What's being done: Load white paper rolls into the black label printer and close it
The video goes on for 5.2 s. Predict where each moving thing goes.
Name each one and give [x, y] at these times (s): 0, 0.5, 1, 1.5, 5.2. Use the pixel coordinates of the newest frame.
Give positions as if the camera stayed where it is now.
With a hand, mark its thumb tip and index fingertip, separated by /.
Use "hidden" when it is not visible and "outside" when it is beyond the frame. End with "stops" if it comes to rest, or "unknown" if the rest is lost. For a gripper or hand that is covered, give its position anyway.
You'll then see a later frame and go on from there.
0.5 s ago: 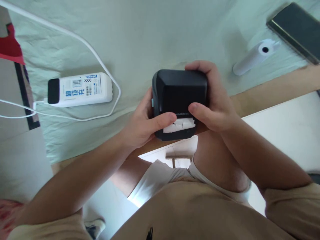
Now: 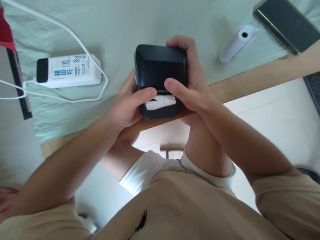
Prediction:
black label printer: [161, 80] [165, 88] [162, 88] [163, 80] [155, 76]
white paper roll: [236, 44] [236, 44] [236, 44] [236, 44] [171, 58]
left hand: [157, 87]/[156, 74] [163, 90]/[159, 78] [162, 87]/[159, 79] [168, 80]/[158, 71] [144, 73]/[149, 71]
right hand: [164, 82]/[165, 45] [171, 80]/[167, 56] [167, 80]/[166, 52] [167, 76]/[164, 52] [173, 69]/[176, 39]

